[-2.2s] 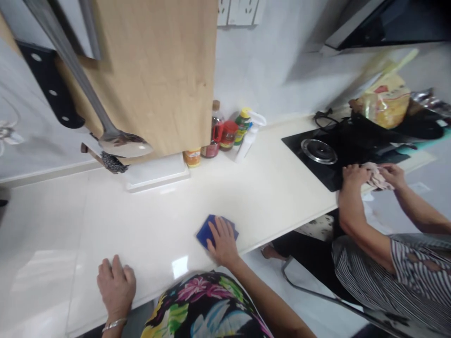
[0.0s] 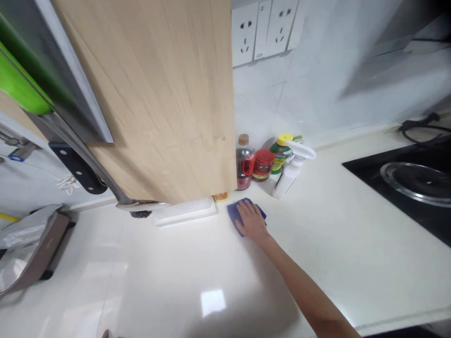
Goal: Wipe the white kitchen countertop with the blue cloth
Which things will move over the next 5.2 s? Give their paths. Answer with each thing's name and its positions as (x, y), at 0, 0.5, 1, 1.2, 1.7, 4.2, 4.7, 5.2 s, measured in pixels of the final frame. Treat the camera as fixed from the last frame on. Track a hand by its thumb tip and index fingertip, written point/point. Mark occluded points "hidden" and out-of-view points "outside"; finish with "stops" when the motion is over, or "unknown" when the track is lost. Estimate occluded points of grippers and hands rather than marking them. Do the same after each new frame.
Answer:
blue cloth: (246, 216) (246, 203) (245, 218) (245, 243) (237, 299) (243, 220) (242, 207) (212, 270)
right hand: (239, 221)/(239, 207) (233, 206)/(235, 195) (234, 222)/(235, 209) (233, 246)/(232, 230) (246, 301)/(245, 278) (233, 217)/(240, 206) (233, 203)/(240, 195) (200, 272)/(207, 252)

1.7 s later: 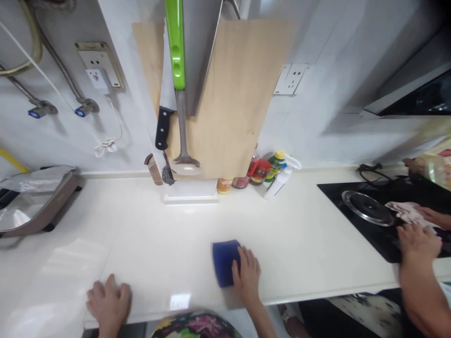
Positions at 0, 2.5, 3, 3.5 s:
blue cloth: (228, 262) (238, 209) (239, 199) (210, 239)
right hand: (235, 263)/(236, 248) (231, 205)/(237, 199) (232, 195)/(238, 191) (199, 239)/(207, 226)

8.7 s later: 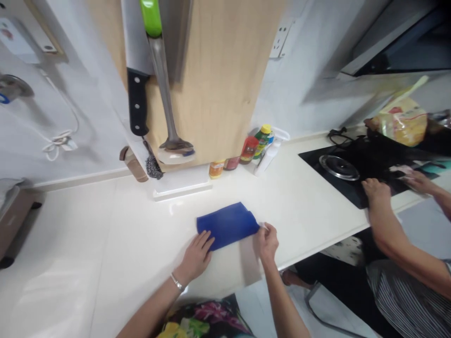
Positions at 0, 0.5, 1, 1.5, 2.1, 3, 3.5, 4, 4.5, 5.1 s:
blue cloth: (228, 225) (226, 224) (203, 236) (201, 237) (200, 236) (184, 243) (184, 241) (203, 203) (182, 224) (130, 233)
left hand: (209, 251)/(215, 239) (217, 236)/(223, 224) (186, 239)/(190, 230) (186, 245)/(186, 245) (180, 242)/(182, 240) (167, 229)/(171, 226) (204, 244)/(200, 225) (219, 212)/(217, 197) (198, 232)/(198, 215) (139, 224)/(132, 214)
right hand: (263, 226)/(265, 224) (259, 234)/(257, 225) (225, 227)/(219, 216) (227, 234)/(222, 229) (227, 229)/(225, 221) (181, 246)/(179, 240) (253, 247)/(251, 233) stops

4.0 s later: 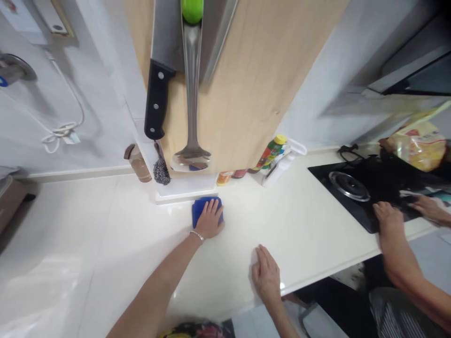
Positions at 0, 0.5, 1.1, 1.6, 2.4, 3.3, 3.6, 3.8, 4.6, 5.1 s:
blue cloth: (207, 212) (184, 233) (127, 238) (139, 201) (148, 243) (224, 216) (233, 229) (232, 226) (251, 187) (247, 186)
left hand: (224, 223)/(222, 207) (200, 244)/(201, 225) (138, 229)/(131, 218) (149, 197)/(146, 187) (159, 237)/(155, 222) (235, 218)/(232, 204) (225, 234)/(228, 220) (179, 230)/(177, 219) (145, 244)/(134, 235) (145, 244)/(134, 236)

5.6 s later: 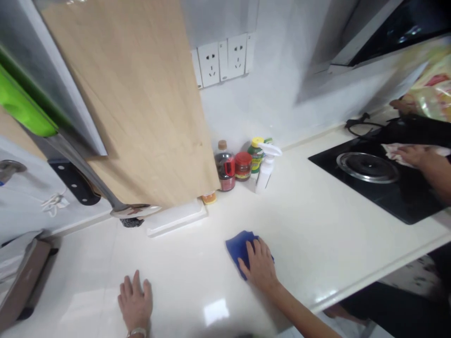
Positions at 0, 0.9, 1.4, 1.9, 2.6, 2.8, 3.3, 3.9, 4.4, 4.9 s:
blue cloth: (247, 253) (236, 200) (242, 235) (275, 254) (241, 199) (242, 207) (198, 275) (190, 285) (126, 289) (137, 244)
left hand: (144, 281)/(136, 273) (143, 280)/(135, 273) (143, 281)/(136, 273) (144, 279)/(136, 272) (144, 281)/(136, 274) (144, 282)/(137, 274) (173, 271)/(172, 257) (204, 291)/(204, 268) (134, 288)/(130, 272) (145, 244)/(144, 232)
right hand: (241, 258)/(244, 240) (227, 200)/(228, 193) (234, 238)/(231, 225) (268, 257)/(259, 240) (233, 200)/(234, 191) (234, 207)/(235, 197) (188, 277)/(190, 257) (250, 299)/(247, 280) stops

